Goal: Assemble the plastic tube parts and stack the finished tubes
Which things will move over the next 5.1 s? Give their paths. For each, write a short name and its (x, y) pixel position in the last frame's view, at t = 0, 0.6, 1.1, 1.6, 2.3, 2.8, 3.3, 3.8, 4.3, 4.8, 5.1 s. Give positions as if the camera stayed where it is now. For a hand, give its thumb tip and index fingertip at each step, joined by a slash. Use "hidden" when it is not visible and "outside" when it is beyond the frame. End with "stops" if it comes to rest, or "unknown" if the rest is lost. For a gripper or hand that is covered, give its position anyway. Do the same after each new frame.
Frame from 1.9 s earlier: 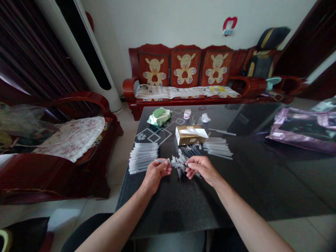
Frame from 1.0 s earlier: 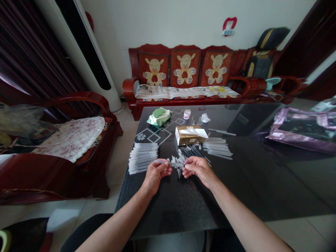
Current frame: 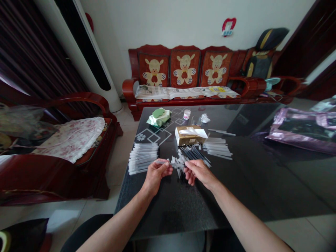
translucent plastic pen tube: (166, 164) (166, 164) (166, 164) (166, 164) (167, 165) (169, 165) (189, 153) (188, 154) (186, 154) stops
small white plastic cap: hidden hidden hidden hidden hidden hidden (168, 161) (168, 161) (169, 164) (169, 168) (170, 169)
left hand: (169, 163)/(168, 163) (169, 164)/(168, 163) (169, 163)/(168, 163) (169, 163)/(168, 162) (169, 163)/(168, 163) (171, 165)/(172, 164) (176, 177)/(178, 179) (172, 172)/(175, 169) (170, 170)/(173, 169) (169, 172)/(172, 169) (169, 172)/(174, 168)
right hand: (185, 162)/(185, 171) (185, 162)/(184, 170) (185, 163)/(184, 170) (185, 162)/(184, 171) (183, 164)/(184, 175) (183, 165)/(180, 175) (196, 156)/(193, 160) (195, 156)/(193, 160) (194, 157)/(192, 161) stops

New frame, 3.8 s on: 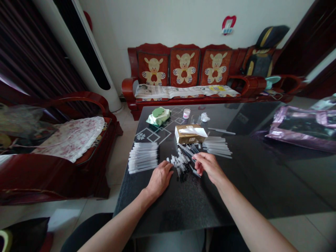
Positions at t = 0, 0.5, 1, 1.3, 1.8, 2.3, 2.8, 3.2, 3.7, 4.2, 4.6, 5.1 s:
translucent plastic pen tube: (188, 153) (186, 153) (185, 153) (184, 153) (177, 160) (175, 162) (176, 162) (176, 161) (174, 164) (174, 165) stops
small white plastic cap: (168, 160) (169, 163) (169, 166) (170, 168) (161, 156) (162, 159) (164, 159) hidden hidden hidden hidden hidden
left hand: (172, 171)/(175, 168) (170, 169)/(173, 168) (169, 171)/(172, 168) (169, 171)/(174, 167) (161, 155)/(161, 153) (163, 156)/(162, 155) (164, 157)/(164, 158) (165, 157)/(167, 156) (166, 158)/(169, 160) (168, 160)/(170, 162) stops
right hand: (195, 155)/(193, 159) (194, 155)/(192, 160) (193, 156)/(191, 160) (192, 156)/(191, 161) (188, 162)/(188, 167) (187, 164)/(187, 168) (187, 163)/(187, 169) (188, 162)/(186, 168) (180, 167)/(179, 172) stops

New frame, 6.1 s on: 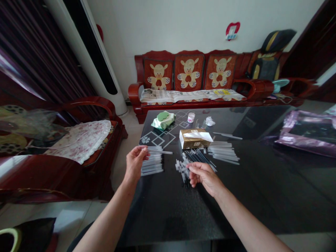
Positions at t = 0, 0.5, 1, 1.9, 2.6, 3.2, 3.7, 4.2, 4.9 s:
translucent plastic pen tube: (160, 152) (150, 151) (149, 151) (150, 151) hidden hidden hidden hidden hidden
translucent plastic pen tube: hidden hidden hidden hidden (223, 158) (222, 163) (184, 181) (175, 175) (173, 172)
left hand: (148, 149)/(147, 149) (140, 149)/(140, 150) (139, 151)/(139, 151) (139, 150)/(139, 149) (169, 169)/(172, 167) (169, 168)/(171, 165) (185, 180)/(187, 179) (175, 167)/(176, 173) (172, 166)/(174, 170)
right hand: (190, 167)/(187, 168) (190, 168)/(188, 169) (196, 164)/(193, 165) (217, 154)/(215, 155) (227, 163)/(225, 161) (227, 166)/(225, 166) (185, 183)/(186, 185) (201, 165)/(198, 166) (197, 167)/(197, 168)

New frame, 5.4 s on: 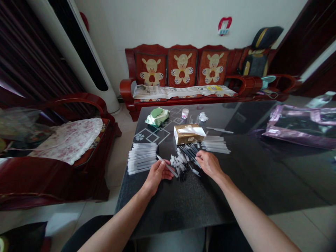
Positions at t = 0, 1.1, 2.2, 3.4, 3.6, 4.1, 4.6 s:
translucent plastic pen tube: (167, 166) (168, 167) (159, 159) (170, 165) (169, 166) (168, 163) (167, 162)
thin black pen refill: hidden hidden hidden hidden hidden (189, 160) (183, 167)
left hand: (166, 161)/(169, 164) (166, 162)/(170, 165) (154, 154)/(157, 155) (166, 163)/(169, 164) (168, 164)/(170, 165) (166, 161)/(167, 162) (165, 160)/(165, 160)
right hand: (198, 158)/(197, 158) (209, 159)/(209, 159) (200, 176)/(199, 176) (197, 160)/(195, 162) (192, 161)/(190, 162) (189, 161)/(188, 160) (182, 169)/(182, 166)

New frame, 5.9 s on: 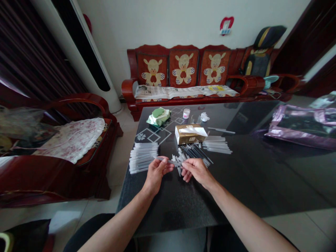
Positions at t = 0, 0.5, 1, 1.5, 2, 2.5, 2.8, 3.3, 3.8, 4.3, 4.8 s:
translucent plastic pen tube: (167, 162) (167, 161) (168, 162) (168, 162) (168, 161) (168, 162) (169, 162) (164, 160) (167, 162) (181, 158) (183, 155)
left hand: (167, 160)/(168, 159) (167, 160)/(167, 159) (166, 159)/(167, 159) (166, 159)/(167, 159) (166, 159)/(167, 159) (167, 160)/(167, 160) (167, 160)/(169, 160) (163, 157)/(165, 158) (164, 158)/(166, 159) (178, 173)/(180, 172) (179, 178)/(181, 177)
right hand: (183, 163)/(182, 170) (183, 164)/(182, 169) (183, 163)/(182, 170) (184, 161)/(182, 169) (182, 163)/(181, 168) (182, 164)/(181, 170) (181, 166)/(180, 173) (189, 158)/(187, 162) (188, 168)/(189, 171) (185, 167)/(189, 174) (187, 163)/(191, 171)

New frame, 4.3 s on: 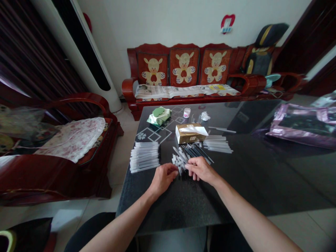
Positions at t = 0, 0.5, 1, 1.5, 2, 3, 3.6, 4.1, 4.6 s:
translucent plastic pen tube: (181, 157) (184, 154) (178, 159) (178, 160) (178, 159) (176, 164) (175, 164) (189, 156) (196, 153)
left hand: (179, 172)/(180, 172) (180, 177)/(181, 176) (166, 159)/(168, 156) (167, 159)/(169, 157) (166, 159)/(166, 157) (166, 158)/(165, 158) (163, 156)/(163, 157) (175, 171)/(177, 166) (172, 168)/(175, 163)
right hand: (185, 167)/(189, 173) (187, 163)/(192, 170) (186, 166)/(186, 172) (186, 167)/(184, 171) (186, 166)/(184, 171) (184, 169)/(186, 176) (184, 168)/(187, 175) (193, 161)/(193, 164) (199, 158)/(200, 162)

